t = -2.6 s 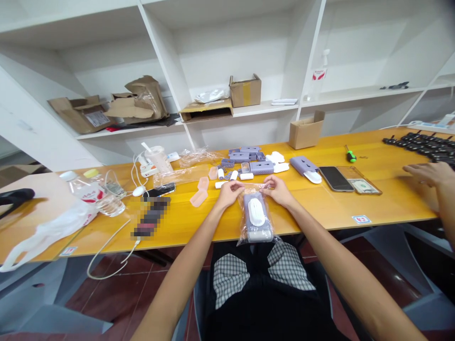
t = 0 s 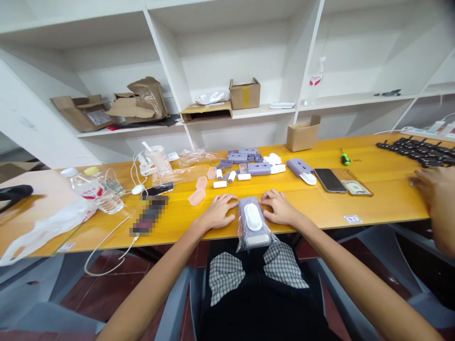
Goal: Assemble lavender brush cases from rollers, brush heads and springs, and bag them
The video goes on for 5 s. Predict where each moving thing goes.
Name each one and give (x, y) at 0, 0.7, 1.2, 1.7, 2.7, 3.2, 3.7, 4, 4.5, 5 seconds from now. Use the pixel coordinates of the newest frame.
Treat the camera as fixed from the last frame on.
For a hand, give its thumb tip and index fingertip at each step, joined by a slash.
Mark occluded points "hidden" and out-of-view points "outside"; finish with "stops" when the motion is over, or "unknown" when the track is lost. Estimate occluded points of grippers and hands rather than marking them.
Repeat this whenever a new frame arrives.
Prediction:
lavender brush case in clear bag: (253, 223) (262, 217) (286, 151) (289, 151) (293, 154) stops
white oval brush insert: (308, 178) (308, 178) (308, 178) (308, 178) (308, 178) (305, 180) (228, 189) stops
lavender brush case shell: (299, 168) (299, 168) (299, 168) (299, 168) (299, 168) (299, 168) (299, 168) (299, 168) (298, 170) (276, 197)
left hand: (235, 216)/(242, 206) (245, 211)/(246, 195) (240, 206)/(241, 223) (239, 210)/(241, 224) (242, 213)/(241, 224) (242, 213)/(246, 225) (250, 213)/(253, 205) (225, 200)/(227, 198) (200, 195)/(198, 187) (236, 207)/(239, 201)
right hand: (264, 211)/(257, 206) (251, 201)/(254, 200) (279, 143)/(285, 142) (286, 144)/(283, 142) (282, 197)/(284, 190) (302, 185)/(309, 179) (265, 212)/(262, 200) (265, 209)/(262, 203) (292, 179)/(300, 174) (276, 203)/(271, 190)

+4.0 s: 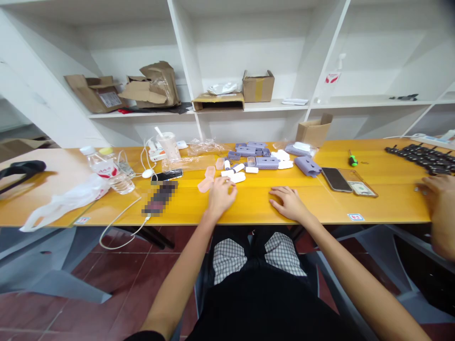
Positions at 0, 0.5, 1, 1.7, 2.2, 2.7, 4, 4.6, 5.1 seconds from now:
lavender brush case shell: (307, 166) (305, 166) (282, 189) (264, 186) (266, 188) (267, 194) stops
small white roller: (227, 173) (227, 173) (227, 173) (227, 173) (227, 173) (227, 173) (229, 171) (242, 191) (245, 194)
left hand: (233, 188)/(235, 187) (208, 182)/(207, 175) (244, 195)/(247, 190) (248, 197)/(250, 195) (251, 206)/(255, 196) (251, 203)/(251, 188) (229, 177)/(235, 174) (242, 193)/(241, 182) (246, 199)/(243, 187)
right hand: (271, 200)/(268, 194) (298, 174)/(306, 169) (281, 195)/(278, 183) (280, 188)/(279, 182) (264, 197)/(272, 192) (273, 203)/(267, 194) (274, 197)/(272, 184) (268, 205)/(268, 185) (273, 204)/(269, 184)

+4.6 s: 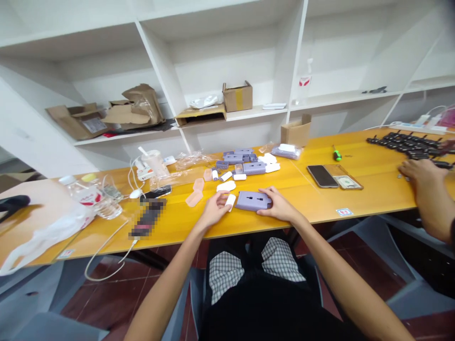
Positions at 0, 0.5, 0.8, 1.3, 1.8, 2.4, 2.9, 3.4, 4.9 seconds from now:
small white roller: (230, 202) (233, 204) (233, 204) (234, 205) (233, 205) (234, 206) (235, 205) (237, 207) (237, 209)
left hand: (230, 203)/(229, 192) (235, 209)/(232, 197) (236, 209)/(231, 198) (237, 210)/(233, 198) (237, 209)/(233, 198) (238, 209)/(233, 199) (239, 215)/(240, 202) (240, 217)/(240, 206) (241, 225)/(237, 209)

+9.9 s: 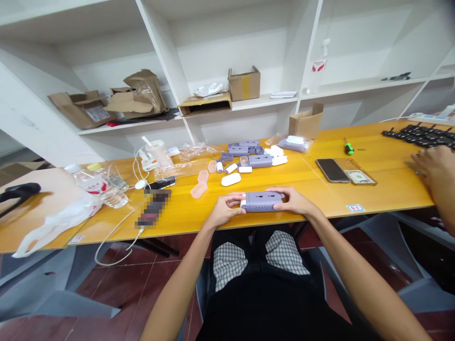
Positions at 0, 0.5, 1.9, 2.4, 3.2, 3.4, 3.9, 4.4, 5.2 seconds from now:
left hand: (247, 213)/(245, 200) (247, 215)/(244, 199) (249, 213)/(244, 201) (248, 212)/(245, 202) (241, 207)/(246, 199) (242, 205)/(246, 199) (243, 205)/(243, 201) (242, 201)/(243, 190) (239, 202)/(242, 197)

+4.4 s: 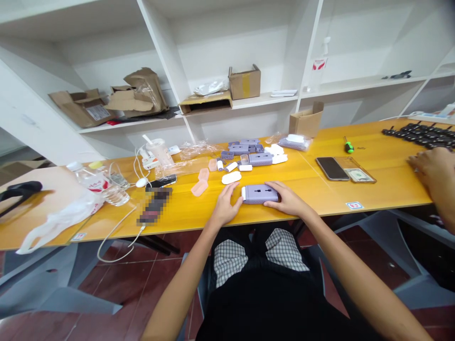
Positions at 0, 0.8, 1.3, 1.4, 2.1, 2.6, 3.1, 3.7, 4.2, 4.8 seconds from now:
translucent pink cap: (200, 189) (200, 189) (200, 189) (200, 189) (200, 189) (200, 189) (196, 189) (218, 187) (227, 193) (233, 197)
left hand: (242, 198)/(243, 188) (239, 200)/(242, 195) (239, 201)/(243, 197) (239, 201)/(243, 197) (235, 199)/(233, 189) (235, 199)/(234, 188) (221, 191)/(220, 183) (217, 192)/(220, 182) (230, 195)/(235, 191) (237, 206)/(237, 196)
right hand: (264, 203)/(262, 183) (266, 199)/(263, 183) (265, 199)/(262, 183) (265, 199)/(262, 183) (276, 192)/(273, 182) (276, 192)/(273, 183) (276, 191)/(273, 183) (274, 191)/(266, 182) (265, 206)/(265, 187) (266, 205)/(264, 185)

